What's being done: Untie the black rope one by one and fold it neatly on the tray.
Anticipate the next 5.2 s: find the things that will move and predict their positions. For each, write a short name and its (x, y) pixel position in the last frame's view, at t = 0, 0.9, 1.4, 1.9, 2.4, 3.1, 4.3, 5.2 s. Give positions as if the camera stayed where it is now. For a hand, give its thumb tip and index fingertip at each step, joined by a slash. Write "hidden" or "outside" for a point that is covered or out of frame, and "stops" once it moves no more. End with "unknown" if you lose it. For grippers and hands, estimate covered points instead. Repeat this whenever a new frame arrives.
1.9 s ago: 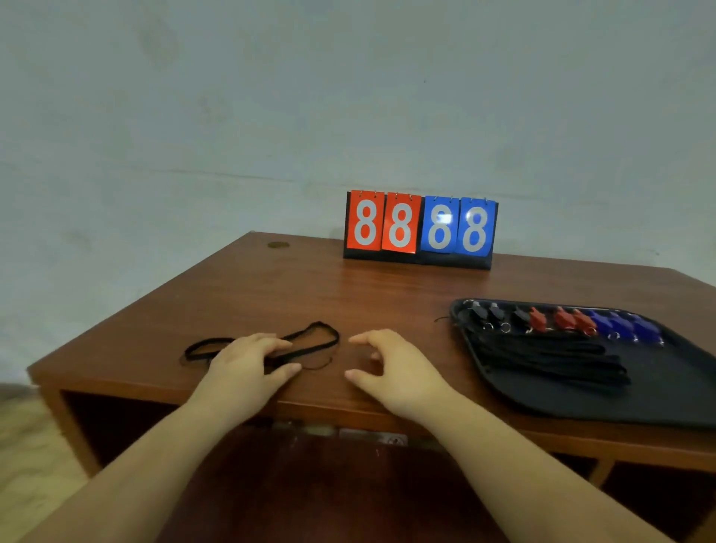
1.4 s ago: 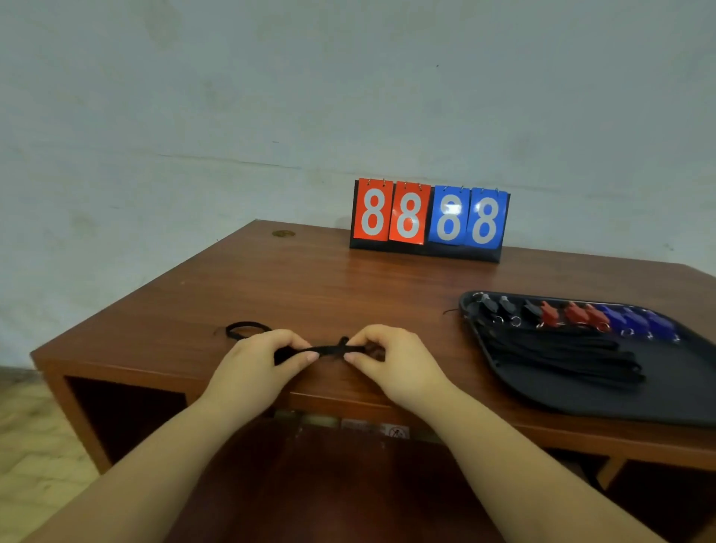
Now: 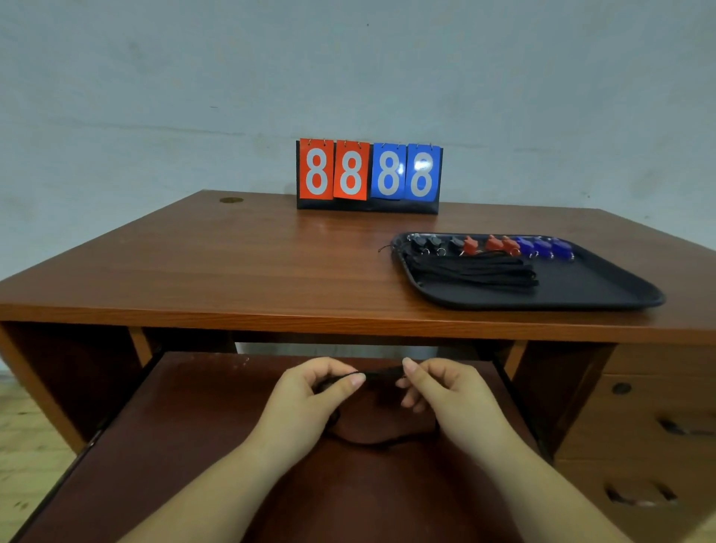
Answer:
black lanyard rope: (378, 377) (376, 441) (375, 449) (358, 441) (379, 415) (363, 402) (364, 391) (374, 436)
left hand: (361, 375)/(364, 378) (367, 396)/(374, 406) (381, 417)/(385, 409) (371, 379)/(381, 376) (320, 333)/(342, 337) (298, 341)/(301, 350) (332, 364)/(331, 385) (371, 386)/(384, 375)
right hand: (405, 358)/(396, 384) (380, 393)/(373, 374) (380, 398)/(381, 392) (356, 415)/(348, 398) (380, 397)/(355, 413) (428, 405)/(437, 426) (409, 392)/(399, 382) (394, 385)/(399, 351)

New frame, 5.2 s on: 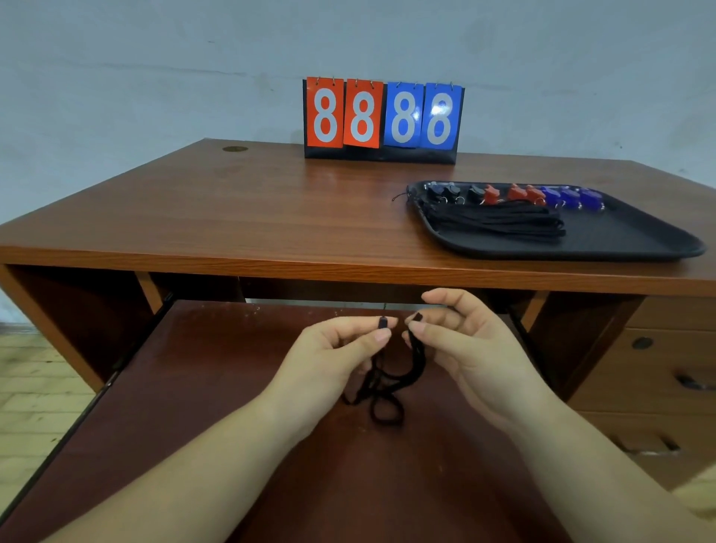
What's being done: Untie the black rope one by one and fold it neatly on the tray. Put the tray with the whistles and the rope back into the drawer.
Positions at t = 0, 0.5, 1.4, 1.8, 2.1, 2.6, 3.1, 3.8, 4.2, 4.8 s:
black lanyard rope: (389, 381) (410, 395) (411, 400) (402, 333) (390, 308) (404, 290) (489, 218) (491, 230) stops
left hand: (387, 332)/(400, 321) (399, 351)/(400, 315) (385, 333)/(385, 320) (348, 308)/(351, 305) (324, 296)/(325, 289) (327, 289)/(328, 281) (419, 218)/(419, 214) (437, 217)/(438, 218) (417, 189)/(406, 201) (427, 211)/(420, 214)
right hand: (411, 331)/(417, 297) (407, 339)/(405, 305) (383, 363)/(387, 327) (412, 341)/(405, 330) (447, 318)/(447, 307) (480, 286)/(485, 278) (562, 219)/(566, 207) (548, 233)/(551, 228) (580, 208)/(582, 208) (641, 212)/(641, 218)

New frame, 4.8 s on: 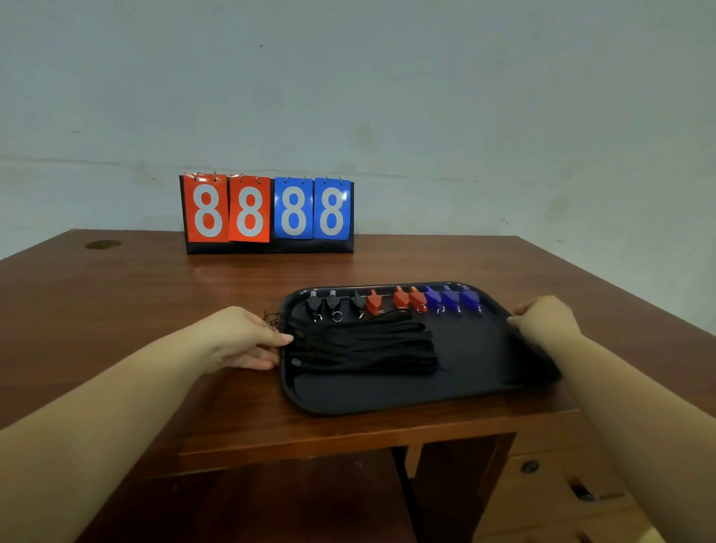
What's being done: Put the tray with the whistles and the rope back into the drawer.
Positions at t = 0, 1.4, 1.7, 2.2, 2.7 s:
black tray with whistles and ropes: (414, 346) outside outside outside outside
left hand: (292, 341)/(286, 344) outside unknown
right hand: (511, 319)/(514, 322) (398, 542)/(400, 495) outside outside outside

